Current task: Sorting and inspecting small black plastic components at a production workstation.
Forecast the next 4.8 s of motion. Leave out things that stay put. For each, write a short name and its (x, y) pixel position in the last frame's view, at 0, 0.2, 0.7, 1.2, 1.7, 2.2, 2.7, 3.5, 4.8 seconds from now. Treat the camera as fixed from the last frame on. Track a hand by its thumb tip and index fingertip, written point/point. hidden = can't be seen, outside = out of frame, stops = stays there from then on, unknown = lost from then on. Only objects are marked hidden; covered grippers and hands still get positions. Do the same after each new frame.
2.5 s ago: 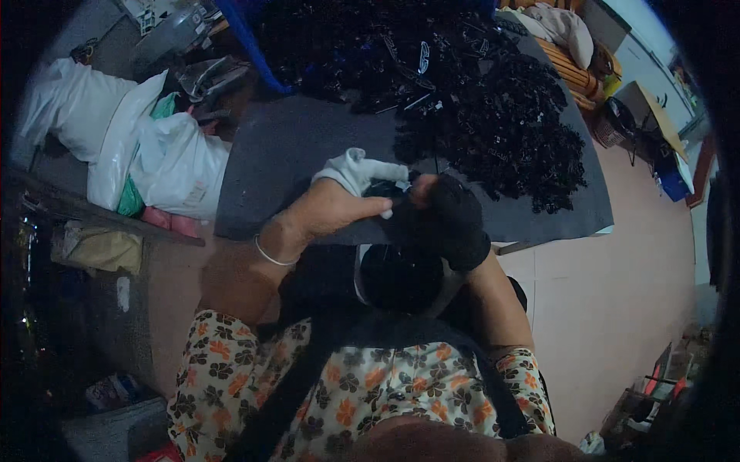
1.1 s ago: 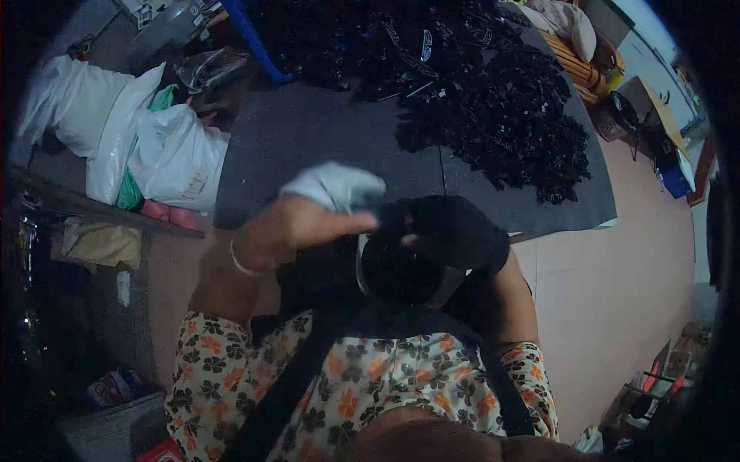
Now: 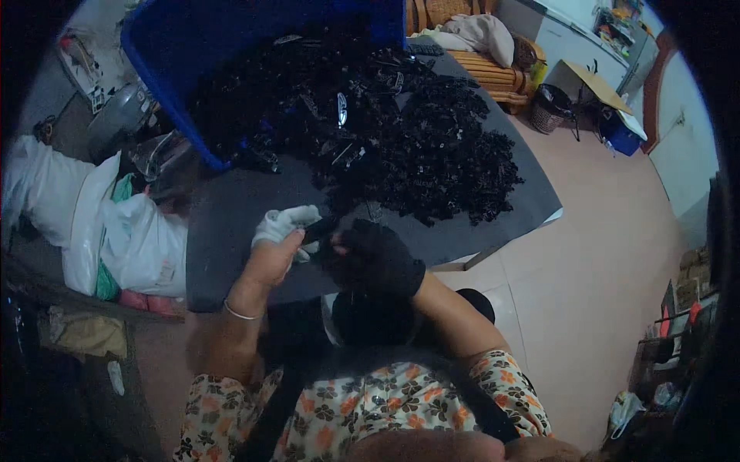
black plastic hair clip: (319, 229) (329, 234) (335, 236) (333, 240) (329, 258) (327, 262) (352, 269) hidden hidden
black plastic hair clip: hidden hidden hidden hidden hidden hidden hidden (326, 197) (341, 238)
left hand: (304, 229)/(311, 216) (316, 232)/(329, 217) (331, 251)/(337, 221) (343, 247)/(340, 225) (326, 258)/(334, 243) (327, 267)/(334, 249) (337, 269)/(337, 246) (318, 201)/(321, 182) (352, 243)/(347, 221)
right hand: (339, 256)/(334, 246) (351, 235)/(348, 230) (360, 234)/(357, 233) (357, 237)/(356, 229) (354, 260)/(348, 250) (349, 270)/(342, 255) (360, 279)/(353, 253) (370, 216)/(373, 200) (364, 244)/(357, 229)

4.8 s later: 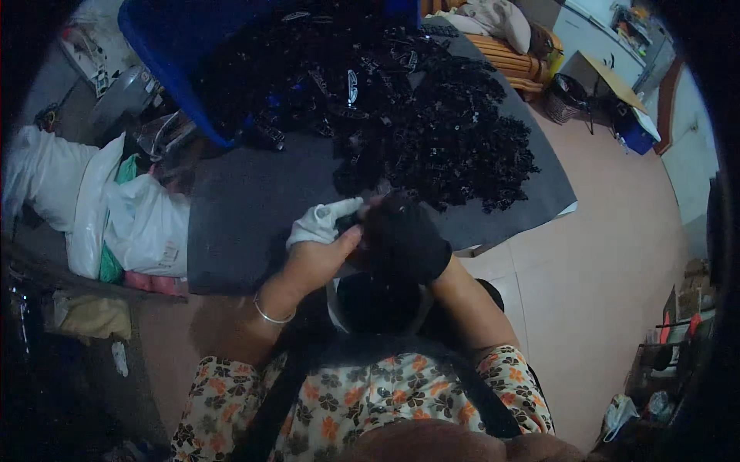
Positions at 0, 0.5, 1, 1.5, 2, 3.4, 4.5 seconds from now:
black plastic hair clip: (350, 221) (341, 236) (335, 234) (348, 247) hidden hidden hidden
black plastic hair clip: hidden hidden hidden hidden hidden (367, 197) (373, 246)
left hand: (361, 226)/(357, 203) (354, 241)/(355, 217) (332, 237)/(341, 222) (339, 260)/(340, 242) (356, 146)/(367, 123) (345, 209)/(347, 194) (344, 217)/(346, 195)
right hand: (374, 227)/(367, 211) (355, 257)/(345, 238) (360, 256)/(349, 240) (356, 258)/(359, 239) (400, 198)/(399, 184) (385, 230)/(383, 216) (377, 259)/(380, 242)

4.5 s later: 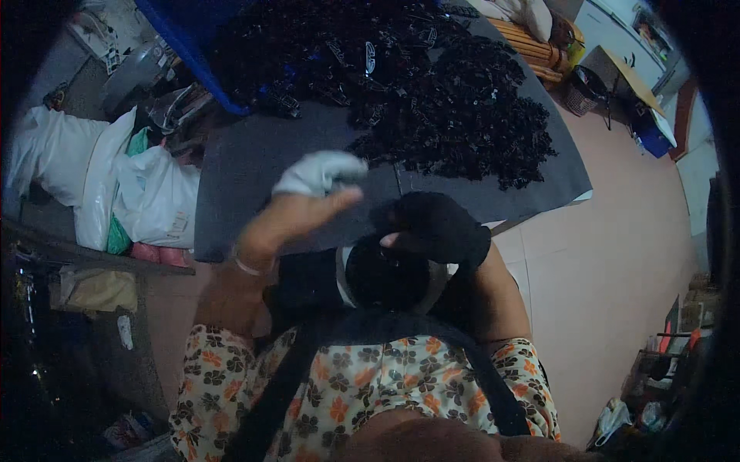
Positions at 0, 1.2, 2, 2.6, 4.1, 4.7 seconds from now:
black plastic hair clip: hidden (352, 158) (349, 179) (357, 183) (369, 216) hidden
left hand: (356, 187)/(359, 165) (336, 155)/(351, 145) (349, 189)/(353, 165) (354, 192)/(359, 167) (367, 223)/(372, 204) (362, 101)/(370, 78)
right hand: (388, 232)/(391, 214) (420, 168)/(416, 161) (398, 185)/(397, 177) (400, 188)/(395, 176) (378, 225)/(383, 198) (415, 178)/(415, 164)

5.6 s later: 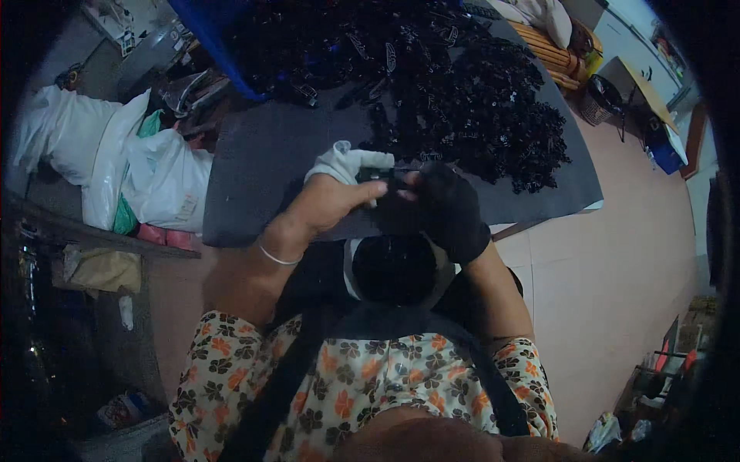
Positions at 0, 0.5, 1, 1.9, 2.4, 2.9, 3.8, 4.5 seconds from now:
black plastic hair clip: (379, 178) (388, 188) (378, 199) hidden hidden hidden hidden hidden
black plastic hair clip: hidden hidden hidden hidden (387, 145) (388, 177) (391, 204) hidden
left hand: (379, 179)/(385, 161) (385, 198)/(395, 172) (378, 207)/(384, 188) (384, 122)/(378, 113) (381, 153)/(385, 133) (391, 187)/(401, 167) (358, 194)/(367, 163) (349, 133)/(358, 126)
right hand: (402, 200)/(405, 176) (412, 206)/(417, 193) (398, 205)/(400, 186) (425, 175)/(424, 155) (420, 185)/(419, 165) (418, 198)/(414, 180) (398, 234)/(400, 206) (411, 172)/(402, 153)

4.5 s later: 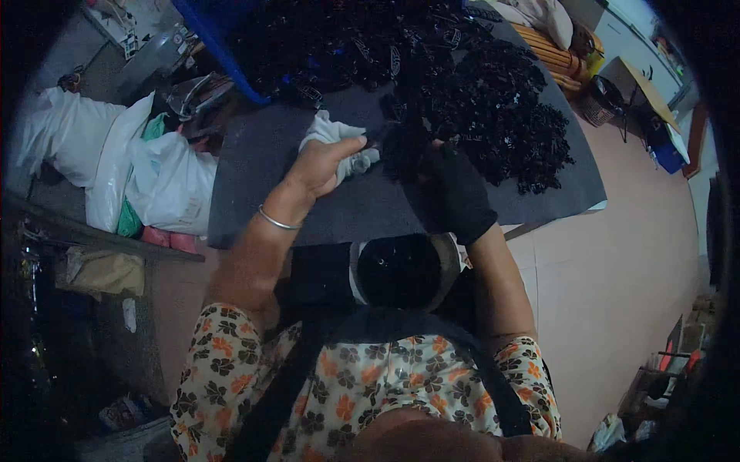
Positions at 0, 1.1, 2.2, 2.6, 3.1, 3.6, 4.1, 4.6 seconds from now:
black plastic hair clip: hidden (392, 182) (395, 194) (415, 195) hidden hidden hidden hidden
black plastic hair clip: hidden hidden hidden hidden (409, 128) (395, 137) (402, 171) (418, 165)
left hand: (363, 136)/(372, 129) (391, 194)/(398, 169) (384, 210)/(388, 187) (381, 179)/(387, 156) (399, 134)/(402, 122) (388, 132)/(395, 125) (404, 182)/(416, 160) (409, 199)/(420, 175)
right hand: (424, 175)/(415, 156) (418, 186)/(417, 176) (408, 191)/(414, 174) (415, 214)/(416, 193) (425, 172)/(420, 148) (442, 167)/(440, 158) (427, 189)/(427, 176) (420, 189)/(419, 186)

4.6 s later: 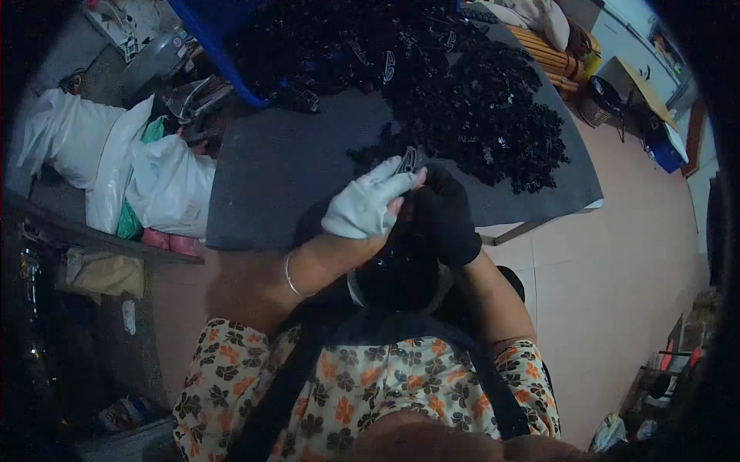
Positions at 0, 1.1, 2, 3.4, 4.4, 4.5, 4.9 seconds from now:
black plastic hair clip: hidden hidden (374, 172) (374, 199) hidden hidden hidden
black plastic hair clip: hidden hidden hidden hidden (345, 147) (345, 153) (370, 172)
left hand: (399, 198)/(409, 175) (431, 82)/(433, 67) (351, 152)/(357, 138) (377, 207)/(381, 192) (352, 145)/(356, 131) (349, 152)/(353, 139) (370, 181)/(374, 160)
right hand: (411, 188)/(409, 186) (425, 191)/(427, 184) (411, 201)/(408, 181) (401, 210)/(399, 190) (414, 185)/(418, 169) (415, 185)/(421, 172) (422, 184)/(423, 171)

